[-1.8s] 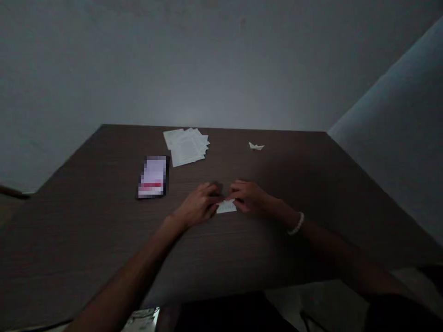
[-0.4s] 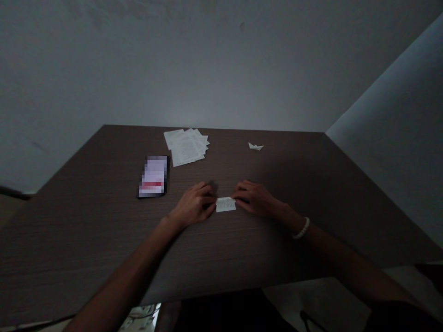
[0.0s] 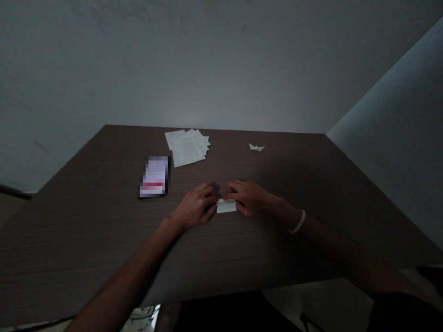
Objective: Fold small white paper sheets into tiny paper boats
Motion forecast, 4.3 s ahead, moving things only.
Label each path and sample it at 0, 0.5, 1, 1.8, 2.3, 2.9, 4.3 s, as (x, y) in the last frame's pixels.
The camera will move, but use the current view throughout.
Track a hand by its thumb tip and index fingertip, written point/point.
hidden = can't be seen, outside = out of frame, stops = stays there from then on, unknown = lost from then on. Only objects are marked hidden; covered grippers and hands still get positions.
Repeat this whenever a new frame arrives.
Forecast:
small folded white paper sheet: (226, 206) (227, 205) (226, 205) (227, 194) (228, 199) stops
right hand: (237, 204)/(225, 200) (239, 202)/(233, 201) (234, 207)/(234, 202) (233, 198)/(239, 204) (235, 201)/(228, 188) (233, 207)/(227, 197) (233, 207)/(228, 198)

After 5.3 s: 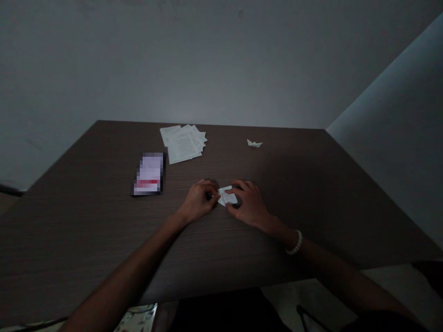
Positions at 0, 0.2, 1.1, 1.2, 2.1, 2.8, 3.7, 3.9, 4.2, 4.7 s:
right hand: (229, 205)/(226, 193) (228, 205)/(226, 193) (225, 202)/(226, 193) (224, 203)/(226, 193) (227, 198)/(227, 198) (227, 203)/(223, 205) (224, 204)/(222, 205) (222, 202)/(223, 203) (221, 202)/(223, 203) (225, 206)/(223, 208)

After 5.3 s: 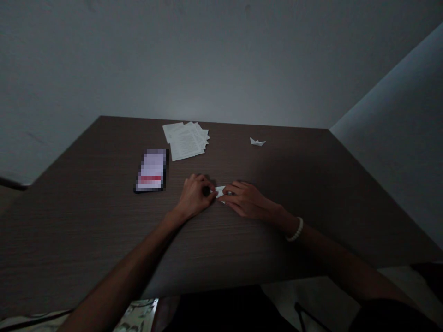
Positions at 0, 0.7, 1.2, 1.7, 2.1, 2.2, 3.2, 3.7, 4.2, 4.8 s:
right hand: (227, 203)/(221, 201) (233, 206)/(227, 207) (233, 207)/(228, 207) (233, 208)/(227, 207) (232, 208)/(227, 207) (232, 208)/(227, 207) (233, 208)/(227, 207) (233, 207)/(227, 207) (233, 207)/(227, 207) (231, 208)/(219, 200)

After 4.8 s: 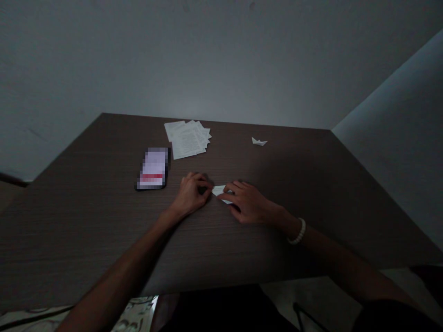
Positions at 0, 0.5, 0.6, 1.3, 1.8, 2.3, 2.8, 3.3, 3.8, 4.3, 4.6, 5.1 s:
left hand: (209, 190)/(213, 190) (208, 189)/(214, 190) (208, 189)/(214, 189) (208, 191)/(214, 190) (214, 192)/(212, 188) (210, 189)/(212, 187) (214, 196)/(219, 195) (215, 197)/(219, 195) (222, 199)/(221, 198) (219, 201)/(224, 203) (216, 206)/(224, 210) (216, 206)/(228, 206)
right hand: (231, 207)/(219, 199) (228, 207)/(217, 197) (228, 207)/(216, 196) (229, 207)/(220, 200) (233, 210)/(224, 205) (233, 210)/(224, 205) (233, 210)/(223, 202) (239, 200)/(230, 196) (232, 199)/(228, 199) (229, 196)/(230, 196) (228, 195)/(230, 194) (226, 194)/(229, 193)

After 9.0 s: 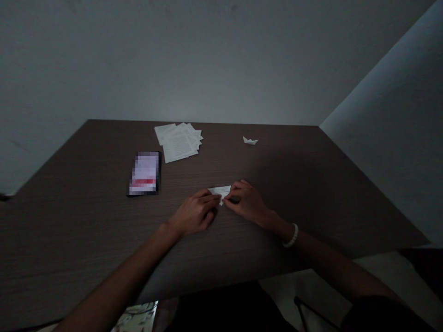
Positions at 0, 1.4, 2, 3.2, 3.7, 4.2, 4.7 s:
right hand: (225, 199)/(226, 202) (226, 197)/(226, 197) (229, 196)/(229, 194) (232, 191)/(231, 188) (231, 194)/(229, 186) (232, 191)/(230, 192) (227, 200)/(226, 195)

